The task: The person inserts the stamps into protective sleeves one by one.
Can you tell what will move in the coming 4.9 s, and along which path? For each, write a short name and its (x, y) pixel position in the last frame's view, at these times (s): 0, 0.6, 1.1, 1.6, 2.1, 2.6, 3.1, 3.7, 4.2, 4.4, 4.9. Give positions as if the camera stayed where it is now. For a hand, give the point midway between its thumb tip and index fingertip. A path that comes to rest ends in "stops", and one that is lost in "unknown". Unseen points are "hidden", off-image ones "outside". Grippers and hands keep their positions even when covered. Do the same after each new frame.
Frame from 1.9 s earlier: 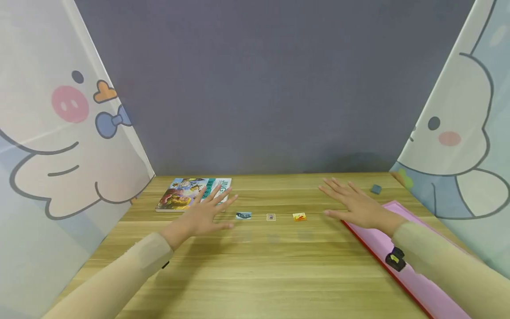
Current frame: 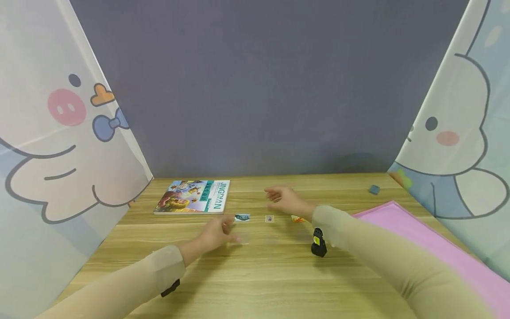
blue-green stamp: (242, 217) (242, 217) (242, 217) (241, 217) (242, 216) (242, 215) (247, 208) (257, 198) (267, 188) (271, 184) (282, 181)
clear plastic sleeve: (242, 238) (242, 238) (242, 238) (241, 236) (239, 236) (241, 233) (240, 230) (245, 216) (252, 206) (255, 203) (262, 193)
left hand: (235, 234) (235, 237) (233, 239) (233, 241) (232, 241) (234, 237) (234, 232) (240, 218) (249, 207) (252, 202) (259, 192)
right hand: (264, 200) (252, 207) (245, 215) (244, 221) (245, 221) (244, 217) (249, 211) (260, 198) (270, 188) (274, 184) (286, 182)

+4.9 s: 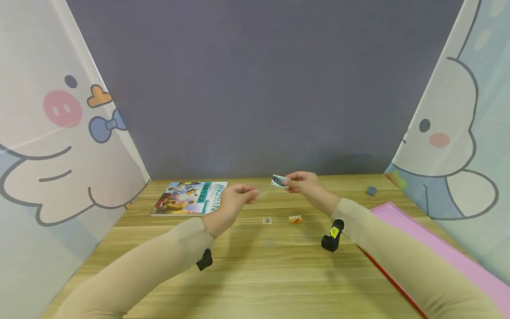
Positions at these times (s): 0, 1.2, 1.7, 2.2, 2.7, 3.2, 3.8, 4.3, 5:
clear plastic sleeve: (260, 194) (265, 186) (266, 185) (267, 185) (266, 186) (268, 187) (269, 186) (270, 188) (273, 187)
left hand: (257, 193) (265, 188) (266, 188) (266, 189) (266, 189) (266, 188) (265, 189) (266, 188) (270, 189)
right hand: (284, 183) (289, 183) (288, 185) (286, 188) (285, 192) (285, 193) (283, 191) stops

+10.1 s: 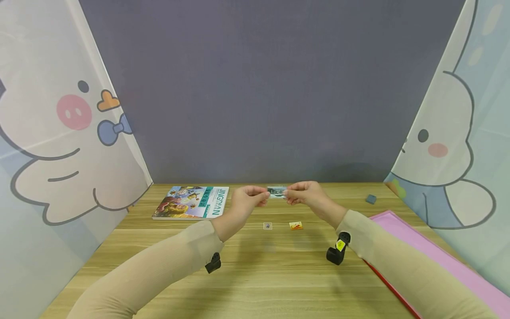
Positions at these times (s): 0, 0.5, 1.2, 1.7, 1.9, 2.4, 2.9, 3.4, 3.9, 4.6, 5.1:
blue-green stamp: (277, 192) (276, 192) (275, 192) (274, 193) (274, 192) (270, 191) (263, 193) (257, 197) (251, 201) (244, 211) (242, 222)
clear plastic sleeve: (274, 192) (274, 192) (274, 192) (273, 193) (273, 192) (269, 191) (262, 193) (256, 197) (251, 201) (244, 211) (242, 222)
left hand: (269, 195) (268, 195) (267, 195) (266, 197) (266, 197) (260, 193) (253, 194) (246, 200) (240, 202) (234, 213) (231, 226)
right hand: (285, 194) (285, 195) (284, 195) (283, 195) (283, 195) (278, 193) (271, 195) (264, 199) (257, 204) (251, 216) (248, 227)

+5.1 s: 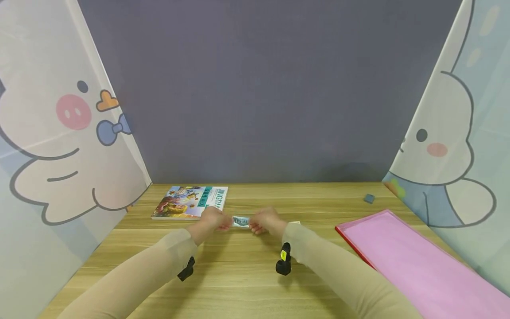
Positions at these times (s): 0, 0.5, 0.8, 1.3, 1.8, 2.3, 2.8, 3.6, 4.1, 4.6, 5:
left hand: (230, 225) (229, 234) (229, 235) (228, 235) (227, 234) (228, 230) (241, 233) (262, 247) (265, 252) stops
right hand: (247, 227) (247, 233) (247, 234) (246, 234) (246, 234) (253, 225) (262, 223) (266, 227) stops

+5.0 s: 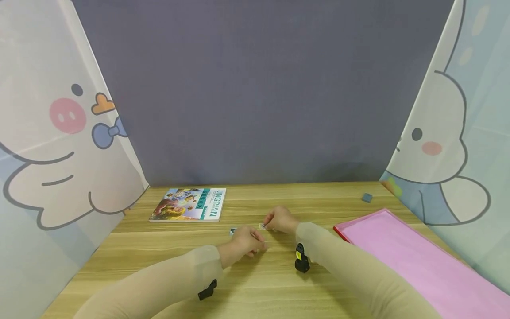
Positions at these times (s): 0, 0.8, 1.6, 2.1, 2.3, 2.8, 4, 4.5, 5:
small beige stamp: (263, 227) (262, 227) (265, 218) (268, 213) (268, 210) (271, 205) (271, 196) (270, 200) (269, 203)
small clear plastic sleeve: (267, 247) (266, 247) (264, 234) (261, 225) (261, 221) (259, 208) (262, 201) stops
left hand: (263, 252) (263, 252) (261, 241) (259, 227) (258, 221) (257, 211) (259, 203) stops
right hand: (264, 231) (262, 232) (266, 222) (269, 217) (270, 215) (274, 209) (273, 200) (272, 205) (272, 208)

